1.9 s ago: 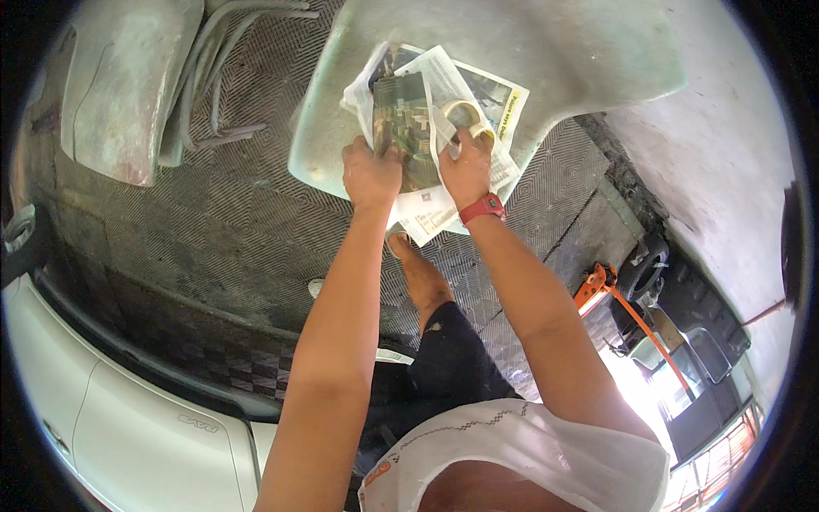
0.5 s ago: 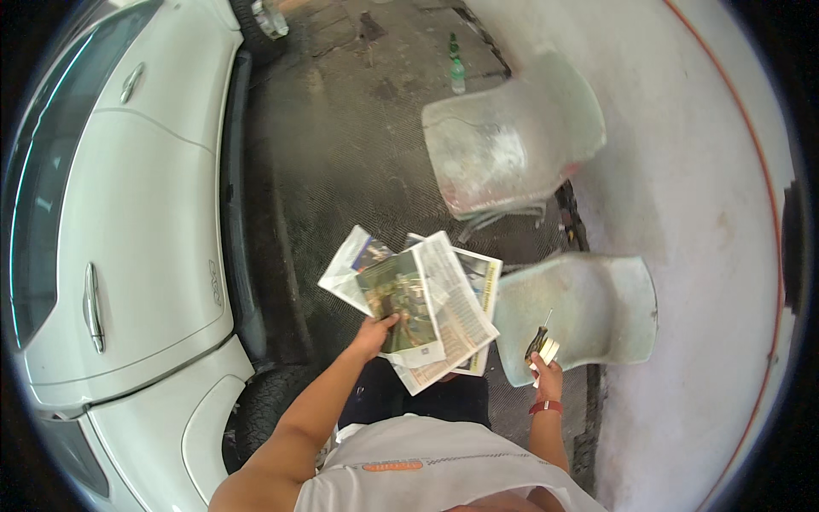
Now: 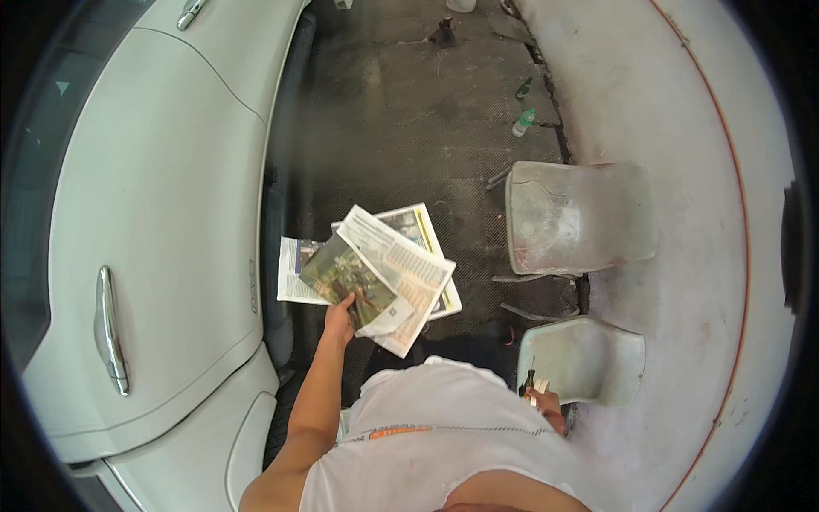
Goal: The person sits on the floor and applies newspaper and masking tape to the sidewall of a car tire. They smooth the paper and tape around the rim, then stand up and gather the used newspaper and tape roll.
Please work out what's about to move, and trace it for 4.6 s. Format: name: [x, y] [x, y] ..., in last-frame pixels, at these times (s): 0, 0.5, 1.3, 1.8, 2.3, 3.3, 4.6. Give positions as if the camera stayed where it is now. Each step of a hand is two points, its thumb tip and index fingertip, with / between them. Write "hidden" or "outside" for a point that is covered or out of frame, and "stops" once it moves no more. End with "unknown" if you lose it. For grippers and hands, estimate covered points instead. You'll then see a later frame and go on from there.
stack of newspapers: [371, 275] [420, 270] [412, 236] [410, 218] [399, 205] [488, 472] [480, 500]
cream masking tape roll: [540, 387] [579, 384] [589, 328] [570, 379] [600, 272] outside hidden
masking tape roll with yellow core: [546, 388] [586, 386] [597, 330] [603, 304] [609, 275] outside hidden
dark-handled screwdriver: [530, 379] [569, 381] [579, 324] [584, 297] [587, 267] [620, 511] outside
left hand: [356, 296]/[355, 292] [394, 295]/[399, 289] [387, 259]/[392, 251] [388, 239]/[396, 232] [380, 227]/[387, 218] [466, 496]/[470, 485] outside/[469, 506]
right hand: [530, 390]/[537, 397] [565, 388]/[571, 395] [569, 335]/[588, 334] [557, 381]/[573, 386] [579, 283]/[593, 281] outside unknown

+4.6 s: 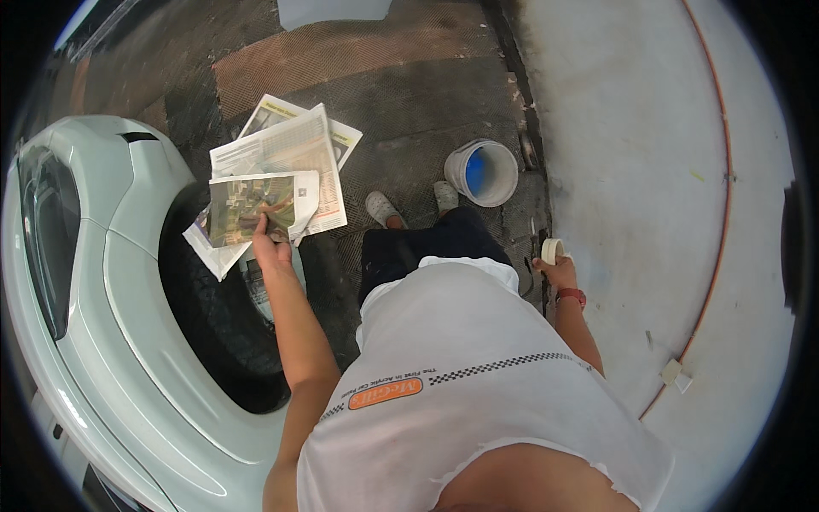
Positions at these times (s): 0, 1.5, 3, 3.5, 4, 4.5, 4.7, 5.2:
stack of newspapers: [273, 189] [236, 169] [309, 92] stops
cream masking tape roll: [549, 251] [246, 41] [191, 47] [279, 51] [299, 56] [317, 58] [288, 53] [288, 53]
masking tape roll with yellow core: [558, 251] [390, 74] [232, 0] [344, 47] [349, 32] [382, 45] [391, 46] [423, 84]
dark-handled screwdriver: [536, 247] [348, 84] [212, 27] [306, 58] [314, 59] stops
left hand: [262, 213]/[266, 206] [247, 198]/[254, 198] [310, 141]/[296, 145] [172, 298]/[167, 297] [161, 480]/[140, 483] [154, 421]/[140, 423] [138, 386]/[130, 388] [119, 353]/[119, 360]
right hand: [536, 260]/[546, 264] [365, 103]/[378, 102] [226, 42]/[234, 25] [313, 67]/[331, 59] [322, 56]/[333, 38] [355, 59]/[360, 50] [367, 60]/[372, 55] [390, 93]/[407, 70]

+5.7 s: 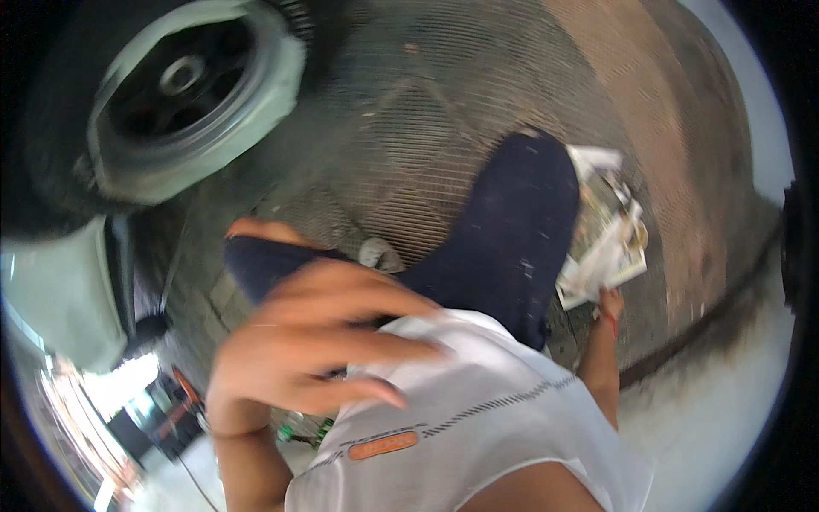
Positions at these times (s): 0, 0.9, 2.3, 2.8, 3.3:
newspaper sheet: [599, 265] [625, 278] outside outside hidden
left hand: [395, 421]/[425, 357] [234, 403]/[248, 383] outside outside [690, 56]/[680, 30]
right hand: [601, 284]/[602, 286] [651, 285]/[658, 304] [586, 43]/[611, 44] unknown

